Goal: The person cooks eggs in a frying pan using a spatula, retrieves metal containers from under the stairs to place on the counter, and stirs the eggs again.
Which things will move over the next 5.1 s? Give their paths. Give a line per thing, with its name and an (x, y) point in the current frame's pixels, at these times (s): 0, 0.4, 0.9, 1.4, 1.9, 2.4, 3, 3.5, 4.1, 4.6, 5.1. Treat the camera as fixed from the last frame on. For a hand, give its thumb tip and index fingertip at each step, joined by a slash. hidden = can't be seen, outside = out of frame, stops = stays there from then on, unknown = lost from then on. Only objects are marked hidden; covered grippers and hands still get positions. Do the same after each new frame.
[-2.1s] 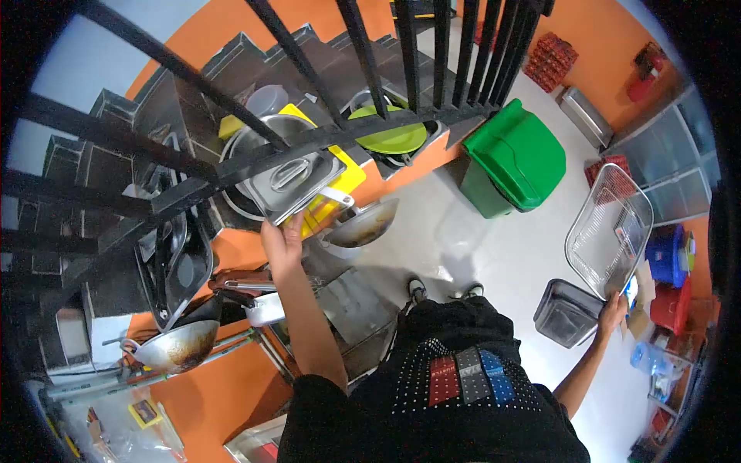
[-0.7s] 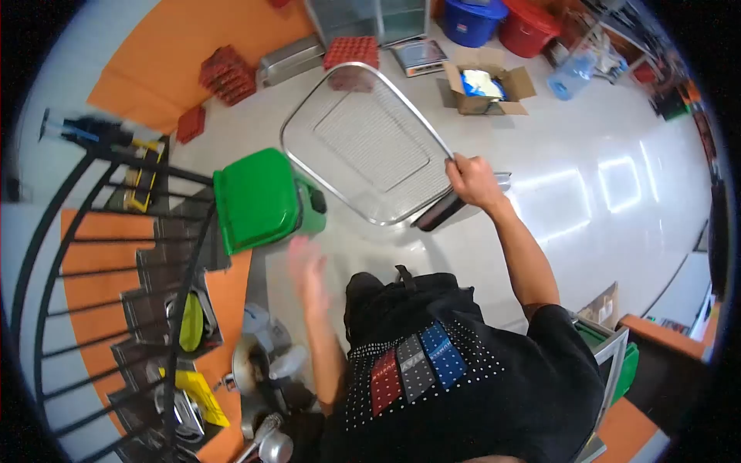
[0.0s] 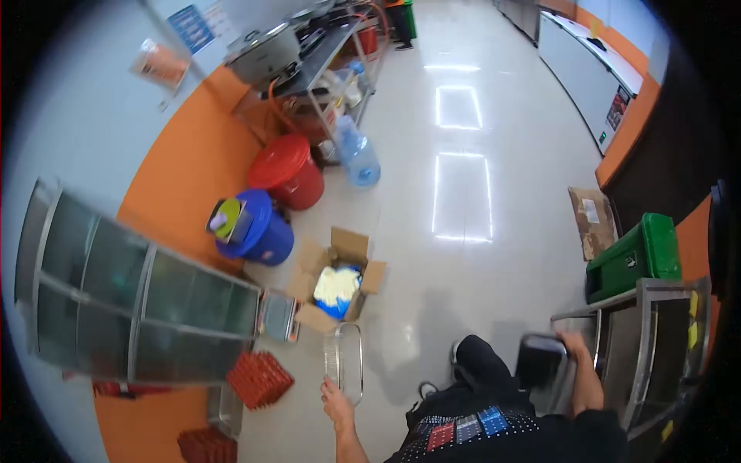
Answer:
wire mesh basket: (344, 365) (354, 219) (366, 89) (361, 57) (337, 52) (334, 50) (341, 40) stops
rectangular steel container: (542, 365) (523, 282) (406, 99) (364, 56) (338, 49) (334, 51) (342, 41) stops
small white digital timer: hidden hidden hidden (344, 24) (344, 24) (344, 21) (352, 18) (339, 6) (353, 19) (269, 15) (254, 21)
left hand: (341, 397)/(325, 379) (342, 234)/(332, 222) (347, 75)/(349, 81) (345, 45)/(346, 47) (327, 44)/(326, 44) (330, 42)/(324, 45) (336, 32)/(331, 36) (331, 37)/(328, 40) (322, 40)/(321, 41) stops
right hand: (555, 336)/(560, 337) (517, 232)/(522, 248) (412, 88)/(409, 87) (379, 42)/(377, 39) (356, 33)/(352, 32) (345, 23)/(344, 19) (354, 20)/(353, 17) (331, 12)/(328, 10) (355, 21)/(353, 18) (270, 15)/(270, 12) (260, 20)/(262, 20)

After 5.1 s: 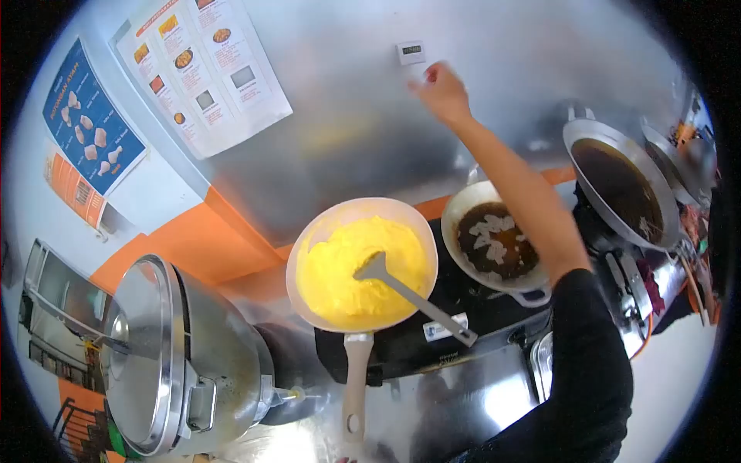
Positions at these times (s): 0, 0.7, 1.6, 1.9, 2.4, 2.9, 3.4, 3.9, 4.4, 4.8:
grey slotted spatula: (413, 297) (388, 284) (402, 241) (399, 331) (379, 241) (350, 313) (372, 274) (329, 278) (353, 243) (378, 315)
left hand: outside/(340, 458) (353, 399)/(365, 391) (354, 400)/(363, 389) (356, 399)/(363, 389) (355, 401)/(365, 391) (361, 401)/(367, 389) stops
right hand: (403, 83)/(429, 76) (449, 335)/(424, 309) (434, 273)/(433, 252) (435, 387)/(413, 363) (401, 271)/(402, 254) (371, 371)/(357, 344) (412, 312)/(413, 292) (348, 327)/(348, 316) (376, 280)/(380, 268) (396, 371)/(400, 361)

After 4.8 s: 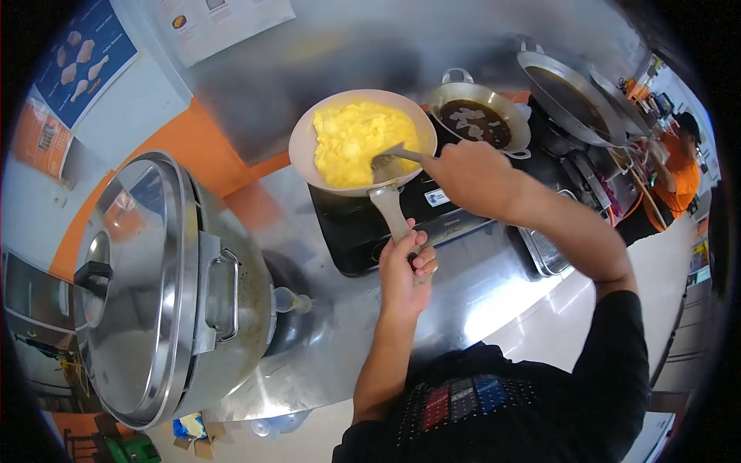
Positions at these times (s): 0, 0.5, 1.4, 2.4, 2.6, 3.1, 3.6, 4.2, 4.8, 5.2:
grey slotted spatula: (405, 155) (394, 127) (385, 112) (395, 110) (427, 100) (382, 140) (421, 157) (339, 118) (386, 97) (426, 134)
right hand: (448, 178)/(446, 172) (415, 109)/(417, 110) (429, 116)/(418, 109) (438, 111)/(437, 112) (481, 92)/(476, 91) (414, 173)/(407, 153) (481, 143)/(467, 138) (347, 150)/(350, 151) (430, 87)/(433, 89) (454, 158)/(458, 157)

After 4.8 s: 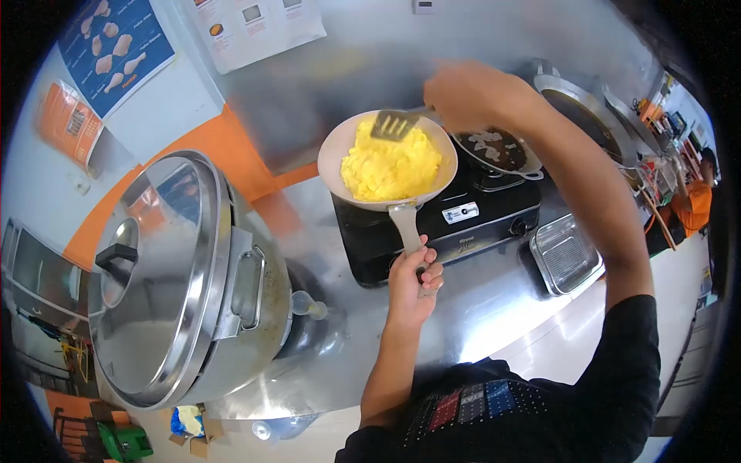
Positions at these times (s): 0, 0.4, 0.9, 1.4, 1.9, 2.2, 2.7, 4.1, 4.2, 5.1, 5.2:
grey slotted spatula: (410, 118) (444, 154) (379, 148) (459, 171) (421, 117) (408, 138) (460, 176) (394, 182) (375, 175) (443, 170) (447, 149)
right hand: (449, 110)/(452, 112) (470, 176)/(473, 176) (423, 141)/(404, 142) (510, 170)/(497, 165) (462, 129)/(459, 127) (437, 161)/(440, 157) (503, 186)/(496, 179) (445, 189)/(437, 188) (421, 193)/(417, 188) (474, 196)/(474, 193) (467, 177)/(468, 173)

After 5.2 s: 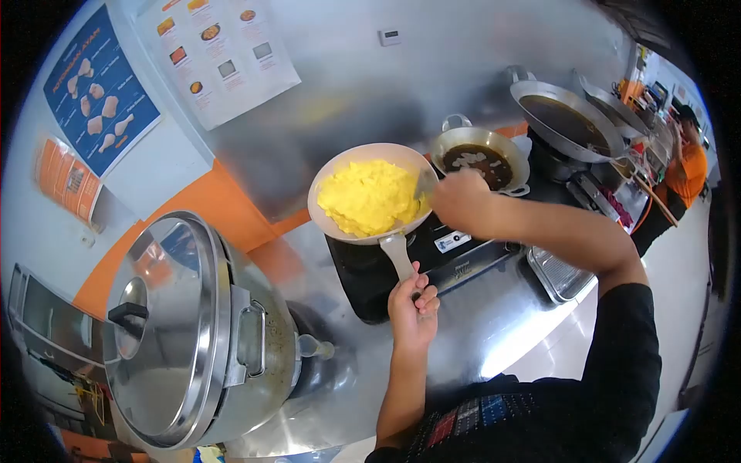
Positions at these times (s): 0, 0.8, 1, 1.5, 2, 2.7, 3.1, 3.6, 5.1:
grey slotted spatula: (426, 184) (383, 201) (415, 181) (394, 179) (409, 199) (440, 214) (440, 214) hidden hidden
left hand: (415, 277)/(417, 266) (412, 283)/(415, 272) (411, 283)/(414, 272) (410, 281)/(412, 271) (427, 270)/(427, 262) (409, 363)/(413, 350) outside outside unknown
right hand: (448, 209)/(449, 205) (416, 174)/(401, 176) (463, 165)/(448, 160) (437, 192)/(438, 191) (445, 217)/(444, 209) (474, 222)/(466, 197) outside (393, 453)/(402, 443) outside

